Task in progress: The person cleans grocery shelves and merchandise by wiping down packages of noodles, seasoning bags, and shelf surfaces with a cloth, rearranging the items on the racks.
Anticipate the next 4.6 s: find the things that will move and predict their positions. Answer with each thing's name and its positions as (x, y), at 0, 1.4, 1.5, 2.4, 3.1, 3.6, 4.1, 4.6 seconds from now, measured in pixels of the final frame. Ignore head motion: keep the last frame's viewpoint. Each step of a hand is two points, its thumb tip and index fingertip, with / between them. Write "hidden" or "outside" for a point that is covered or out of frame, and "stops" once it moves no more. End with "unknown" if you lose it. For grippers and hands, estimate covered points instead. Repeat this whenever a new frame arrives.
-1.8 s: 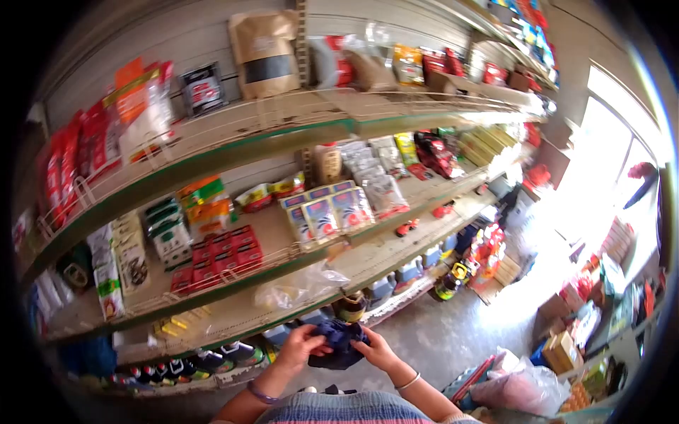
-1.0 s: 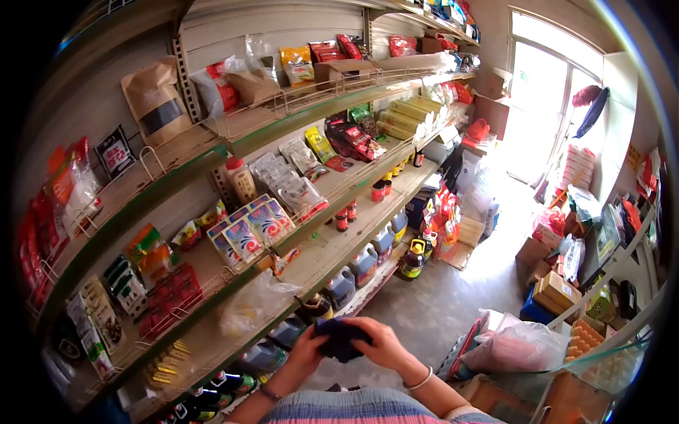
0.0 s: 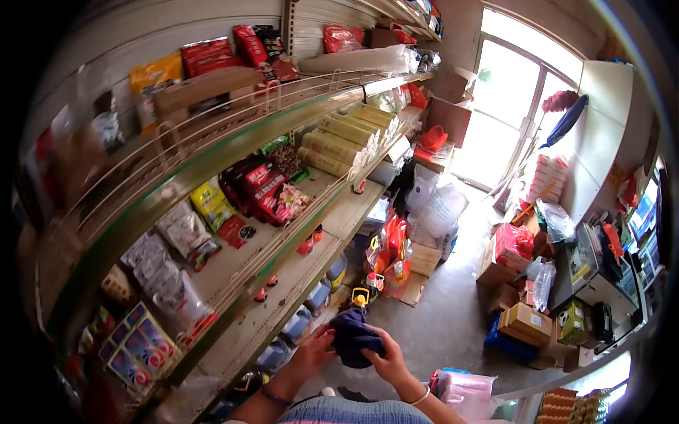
dark blue cloth: (353, 337) (361, 218) (354, 225) (361, 211) (371, 190) (256, 191) (264, 223) (298, 196)
left hand: (326, 333)/(336, 324) (366, 203)/(367, 202) (362, 205)/(361, 205) (383, 171)/(379, 173) (401, 161)/(392, 153) (316, 170)/(306, 169) (301, 193)/(294, 195) (339, 162)/(332, 154)
right hand: (361, 352)/(363, 329) (383, 215)/(371, 198) (378, 217)/(363, 198) (409, 162)/(402, 147) (411, 87)/(408, 82) (432, 120)/(428, 118) (453, 153)/(449, 151) (437, 124)/(433, 121)

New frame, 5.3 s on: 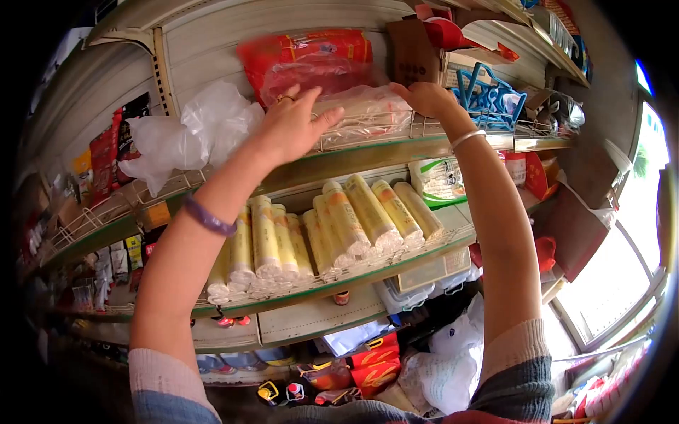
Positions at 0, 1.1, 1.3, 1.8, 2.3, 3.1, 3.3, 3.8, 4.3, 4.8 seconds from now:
dark blue cloth: hidden (154, 290) (154, 290) (154, 290) (154, 290) (128, 281) (125, 321) (164, 355) (190, 356) (257, 329)
clear plastic bag of noodles with red print: (361, 114) (415, 33) (495, 136) (374, 351) (194, 358) (144, 356) (151, 347) (167, 330) (195, 313) (212, 356)
left hand: (334, 112)/(312, 89) (332, 42)/(331, 37) (393, 185)/(387, 136) (302, 348)/(308, 317) (176, 374)/(191, 367) (125, 370)/(134, 356) (127, 357)/(141, 346) (145, 342)/(161, 333) (174, 356)/(192, 340) (173, 347)/(202, 344)
right hand: (391, 85)/(414, 96) (493, 21)/(512, 14) (587, 152)/(585, 131) (424, 307)/(411, 288) (162, 320)/(161, 293) (122, 270)/(121, 259) (117, 306)/(105, 296) (174, 381)/(153, 368) (189, 384)/(174, 362) (234, 325)/(252, 305)

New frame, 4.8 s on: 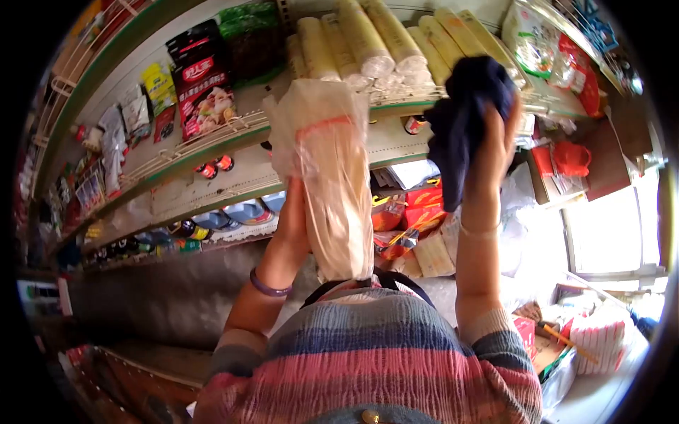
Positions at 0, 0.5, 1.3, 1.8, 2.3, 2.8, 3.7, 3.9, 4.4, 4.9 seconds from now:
dark blue cloth: (467, 119) (371, 119) (348, 182) (354, 188) (354, 191) (355, 189) (353, 187) (354, 188) (357, 191) (363, 187)
clear plastic bag of noodles with red print: (331, 178) (362, 202) (345, 137) (355, 136) (354, 137) (356, 136) (354, 134) (355, 135) (362, 138) (365, 138)
left hand: (293, 165)/(335, 154) (360, 188)/(366, 160) (307, 178)/(334, 167) (314, 173)/(343, 162) (313, 175)/(340, 164) (315, 174)/(341, 162) (313, 171)/(339, 160) (316, 175)/(343, 164) (320, 174)/(351, 165) (321, 169)/(356, 161)
right hand: (487, 101)/(499, 82) (380, 118)/(371, 80) (496, 401)/(514, 383) (522, 416)/outside (522, 420)/outside (524, 420)/outside (522, 410)/(556, 423) (520, 407)/(555, 419) (509, 398)/(547, 410) (489, 315)/(535, 271)

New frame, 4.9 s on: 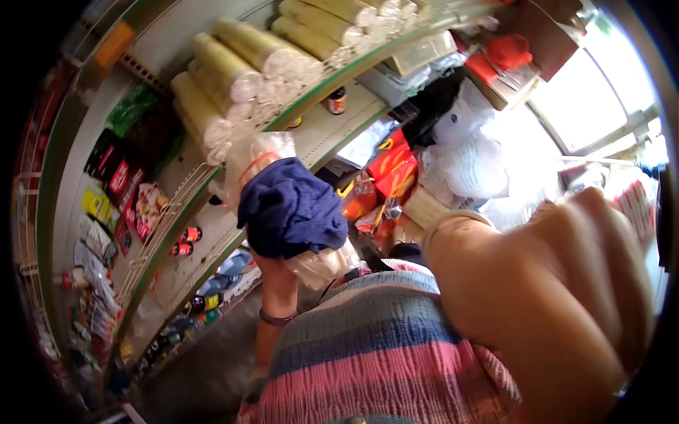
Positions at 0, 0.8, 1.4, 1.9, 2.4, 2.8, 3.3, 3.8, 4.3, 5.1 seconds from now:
dark blue cloth: (292, 209) (314, 102) (348, 173) (257, 230) (230, 165) (307, 262) (269, 197) (254, 165) (305, 106) (296, 102)
clear plastic bag of noodles with red print: (265, 164) (277, 203) (250, 183) (248, 161) (279, 230) (248, 199) (280, 205) (278, 225) (270, 213) (234, 214)
left hand: (242, 218)/(270, 189) (257, 225)/(280, 194) (214, 196)/(249, 162) (249, 203)/(268, 170) (242, 222)/(277, 191) (218, 203)/(246, 171) (265, 218)/(275, 165) (278, 252)/(281, 194) (275, 264)/(274, 199) (228, 246)/(240, 193)
right hand: (418, 336)/(407, 320) (313, 79)/(303, 59) (360, 167)/(328, 160) (278, 248)/(237, 240) (260, 162)/(207, 143) (338, 271)/(311, 270) (291, 213)/(245, 197) (290, 150)/(244, 134) (330, 112)/(297, 99) (315, 104)/(277, 67)

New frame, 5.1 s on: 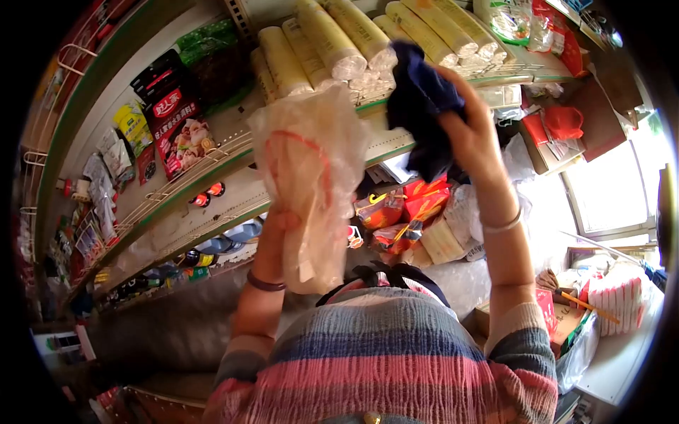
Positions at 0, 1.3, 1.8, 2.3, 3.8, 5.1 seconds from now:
dark blue cloth: (424, 108) (336, 209) (409, 184) (372, 211) (341, 231) (374, 217)
clear plastic bag of noodles with red print: (310, 185) (299, 153) (282, 172) (261, 159) (223, 173) (225, 161)
left hand: (299, 217)/(316, 167) (265, 148)/(301, 131) (238, 157)/(267, 132) (224, 151)/(249, 121) (191, 161)/(209, 132) (211, 157)/(217, 140)
right hand: (439, 118)/(421, 70) (330, 259)/(314, 254) (408, 208)/(395, 185) (377, 235)/(356, 198) (334, 232)/(281, 190) (379, 205)/(360, 185)

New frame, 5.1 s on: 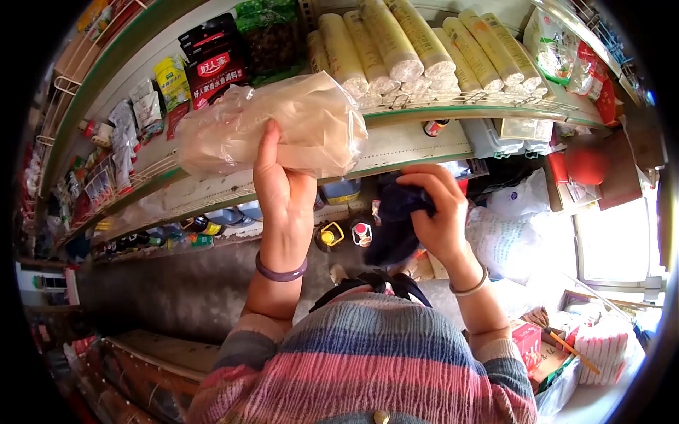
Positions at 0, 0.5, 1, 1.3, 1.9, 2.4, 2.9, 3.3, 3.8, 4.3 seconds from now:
dark blue cloth: (399, 217) (422, 195) (456, 187) (365, 139) (435, 147) (337, 152) (270, 124) stops
clear plastic bag of noodles with red print: (278, 129) (270, 131) (305, 132) (363, 189) (388, 210) (241, 219) (207, 222) (346, 158) (612, 116) hidden
left hand: (267, 122)/(273, 107) (285, 125)/(274, 108) (320, 192)/(316, 149) (365, 225)/(370, 178) (363, 224)/(382, 216) (231, 238)/(245, 214) (226, 249)/(214, 228) (331, 244)/(282, 182) (545, 171)/(516, 85) unknown
right hand: (418, 204)/(407, 181) (440, 196)/(430, 165) (474, 170)/(471, 145) (394, 170)/(370, 129) (429, 174)/(414, 157) (295, 132)/(293, 119) (210, 264)/(201, 196) (339, 200)/(344, 150) (618, 164)/(604, 118) unknown

